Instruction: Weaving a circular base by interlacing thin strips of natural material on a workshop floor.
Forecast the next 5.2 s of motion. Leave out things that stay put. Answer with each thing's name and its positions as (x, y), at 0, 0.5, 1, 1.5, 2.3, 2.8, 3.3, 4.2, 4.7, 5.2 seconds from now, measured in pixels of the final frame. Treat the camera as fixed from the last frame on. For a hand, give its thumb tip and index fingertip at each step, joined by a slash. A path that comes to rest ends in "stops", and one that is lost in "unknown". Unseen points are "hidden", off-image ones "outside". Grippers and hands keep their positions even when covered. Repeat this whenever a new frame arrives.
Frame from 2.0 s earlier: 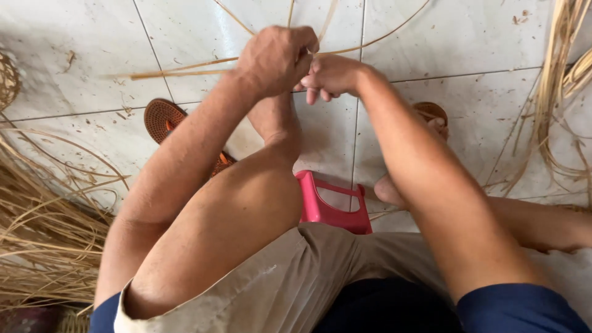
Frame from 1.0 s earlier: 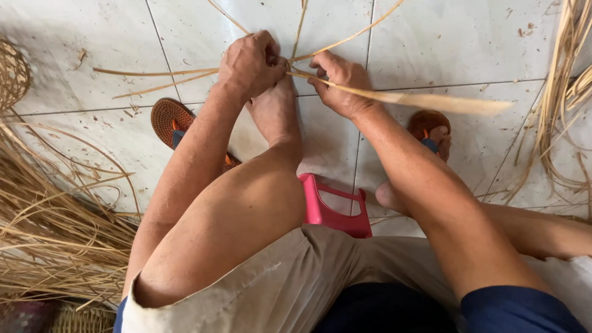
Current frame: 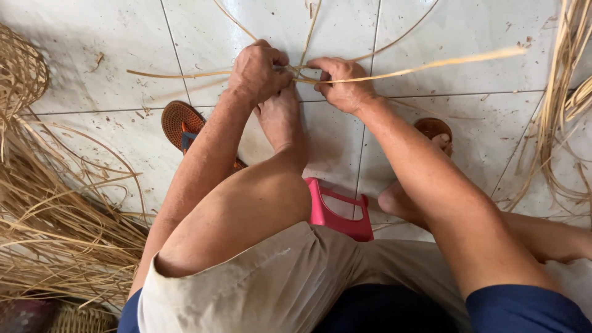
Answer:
right hand: (317, 86)/(308, 66) (316, 81)/(307, 70) (304, 86)/(312, 77) (309, 83)/(308, 72) (307, 81)/(309, 75) (306, 79)/(308, 74) (305, 76)/(305, 74) (307, 77)/(306, 77) (322, 89)/(300, 76) (324, 94)/(303, 81)

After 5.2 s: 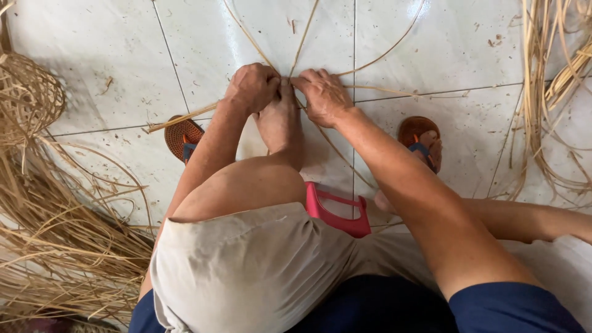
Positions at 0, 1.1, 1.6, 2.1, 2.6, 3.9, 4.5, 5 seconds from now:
long thin rattan strip: hidden hidden (532, 80) outside outside outside (528, 93) (556, 60)
loose bunch of rattan strips: (535, 79) outside (581, 50) outside stops
right hand: (312, 96)/(291, 86) (548, 103)/(559, 84) (524, 106)/(526, 96) outside outside outside (540, 106)/(501, 114) (542, 107)/(476, 111)

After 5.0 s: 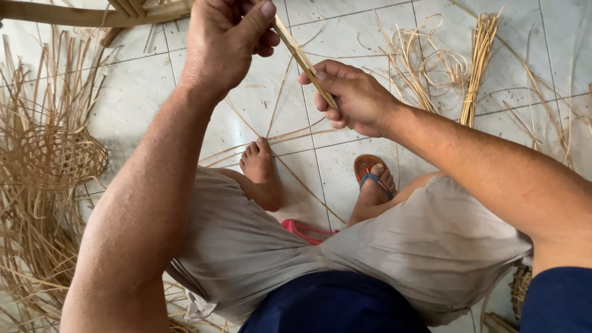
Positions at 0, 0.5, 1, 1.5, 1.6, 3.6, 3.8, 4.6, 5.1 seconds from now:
long thin rattan strip: (291, 44) outside (227, 34) (176, 41) (171, 42) (270, 74) (296, 72) (293, 81) (285, 86)
left hand: (271, 3)/(266, 16) outside outside outside outside unknown
right hand: (315, 70)/(302, 83) (314, 66)/(301, 77) (285, 87)/(272, 98) (291, 112)/(280, 121) (293, 114)/(282, 125) (306, 98)/(296, 106) (313, 91)/(306, 99) (308, 101)/(293, 81) (299, 92)/(290, 94)

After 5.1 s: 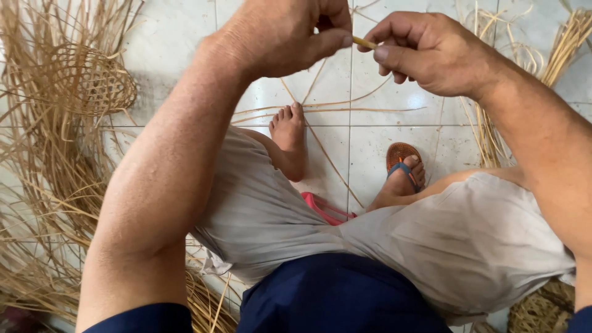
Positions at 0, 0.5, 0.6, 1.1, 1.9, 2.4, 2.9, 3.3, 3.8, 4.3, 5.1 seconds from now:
long thin rattan strip: (363, 43) (385, 22) (400, 15) outside (353, 19) (351, 17) outside (358, 46) (287, 91) (286, 94) (291, 95)
left hand: (338, 37)/(339, 46) (379, 26)/(379, 21) (394, 21)/(395, 10) outside (338, 20)/(322, 13) (332, 17)/(323, 9) (361, 23)/(341, 8) (342, 35)/(336, 39) (274, 95)/(280, 99) (283, 95)/(284, 96) (290, 97)/(294, 93)
right hand: (377, 53)/(363, 54) (393, 28)/(389, 21) (395, 30)/(382, 19) (386, 0)/(386, 5) (373, 28)/(367, 18) (384, 54)/(370, 41) (424, 54)/(410, 45) (390, 88)/(377, 73) (315, 112)/(316, 82) (312, 119)/(303, 101) (316, 114)/(302, 104)

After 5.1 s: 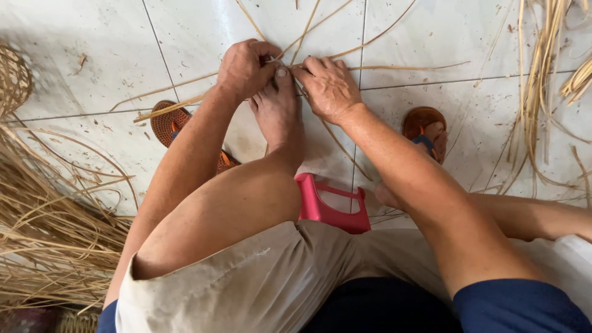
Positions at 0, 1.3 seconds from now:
right hand: (315, 87)/(294, 73) (310, 74)/(299, 73)

